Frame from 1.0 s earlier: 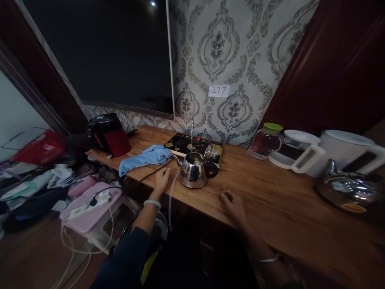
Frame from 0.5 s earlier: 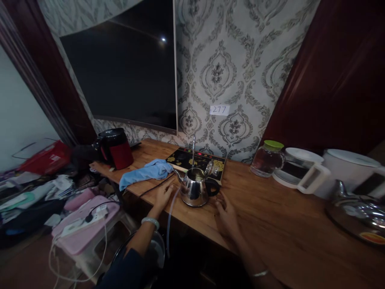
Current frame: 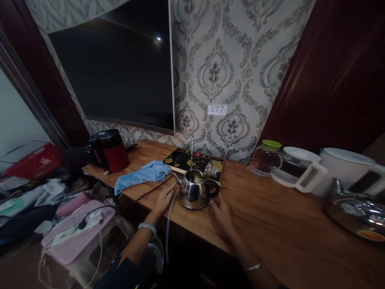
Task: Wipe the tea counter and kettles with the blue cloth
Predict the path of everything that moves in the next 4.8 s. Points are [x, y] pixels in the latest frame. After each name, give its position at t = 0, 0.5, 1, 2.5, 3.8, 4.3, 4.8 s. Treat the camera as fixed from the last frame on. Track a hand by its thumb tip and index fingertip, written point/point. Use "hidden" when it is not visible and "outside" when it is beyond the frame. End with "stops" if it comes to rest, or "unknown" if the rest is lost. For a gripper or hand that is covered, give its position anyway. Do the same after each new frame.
blue cloth: [144, 173] [144, 173] [144, 173] [144, 173] [167, 221] [200, 223] [281, 229]
left hand: [173, 191]/[177, 183] [171, 190]/[175, 183] [173, 191]/[178, 186] [171, 189]/[175, 188] [158, 220]/[148, 201] [216, 234]/[216, 218] [272, 230]/[274, 207]
right hand: [211, 200]/[210, 190] [211, 198]/[211, 186] [212, 198]/[211, 187] [213, 200]/[214, 191] [224, 201]/[226, 192] [245, 236]/[244, 223] [275, 228]/[303, 210]

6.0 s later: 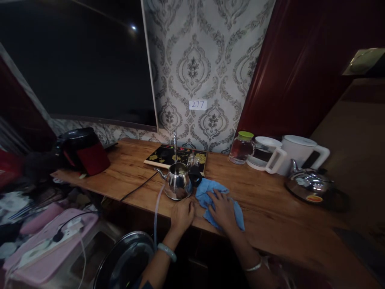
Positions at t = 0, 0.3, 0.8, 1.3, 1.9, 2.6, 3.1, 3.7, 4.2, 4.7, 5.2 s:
blue cloth: [218, 201] [226, 207] [232, 217] stops
left hand: [190, 205]/[193, 206] [190, 205]/[193, 207] [192, 205]/[194, 207] [191, 207]/[193, 206] [191, 207]/[194, 206] [190, 207]/[193, 208] [191, 208]/[193, 208] [195, 212]/[195, 209] [195, 210]/[194, 210] [193, 212]/[194, 210] [192, 209]/[193, 209]
right hand: [211, 203]/[207, 193] [223, 212]/[215, 201] [199, 202]/[195, 204] [207, 199]/[203, 199] [199, 197]/[196, 203] [195, 200]/[195, 210] [195, 202]/[195, 210] stops

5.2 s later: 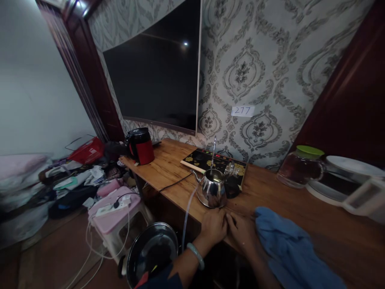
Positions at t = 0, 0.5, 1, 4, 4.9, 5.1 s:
left hand: [224, 219]/[225, 219] [225, 220]/[226, 219] [224, 221]/[226, 219] [237, 207]/[241, 205] unknown
right hand: [229, 215]/[225, 222] [229, 215]/[227, 223] [228, 215]/[225, 220] [229, 220]/[230, 218] [200, 225]/[200, 216] [222, 211]/[220, 208]

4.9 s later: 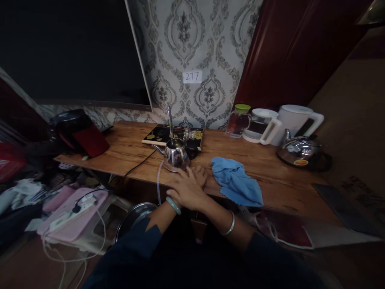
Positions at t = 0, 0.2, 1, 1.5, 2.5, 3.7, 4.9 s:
blue cloth: [236, 182] [236, 182] [236, 182] [236, 182] [236, 182] [236, 182] [220, 186]
right hand: [168, 191]/[167, 184] [185, 173]/[184, 172] [192, 172]/[192, 180] [192, 173]/[192, 182] [194, 178]/[192, 183] [194, 175]/[189, 175] [221, 184]/[219, 173]

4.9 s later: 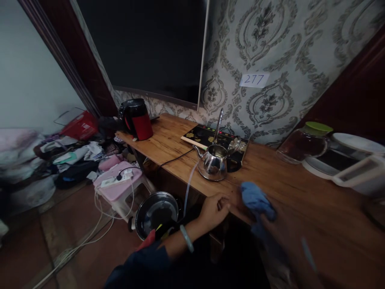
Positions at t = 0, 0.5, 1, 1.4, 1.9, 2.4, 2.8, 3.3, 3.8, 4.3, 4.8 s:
blue cloth: [260, 213] [171, 176] [179, 164] [171, 178] [204, 186] [268, 183] [262, 192] [252, 193] [251, 194] [256, 197] [260, 198]
left hand: [229, 205]/[230, 199] [172, 173]/[168, 163] [189, 170]/[187, 164] [174, 185]/[177, 177] [208, 194]/[206, 187] [264, 197]/[272, 181] [246, 203]/[250, 186] [234, 195]/[237, 191] stops
right hand: [261, 211]/[261, 196] [201, 206]/[201, 183] [249, 201]/[247, 195] [249, 201]/[246, 195] [249, 199]/[244, 194] [275, 200]/[278, 189] [283, 208]/[288, 193] [245, 194]/[243, 186] [251, 178]/[245, 182] [243, 184]/[240, 187] [243, 184]/[240, 187]

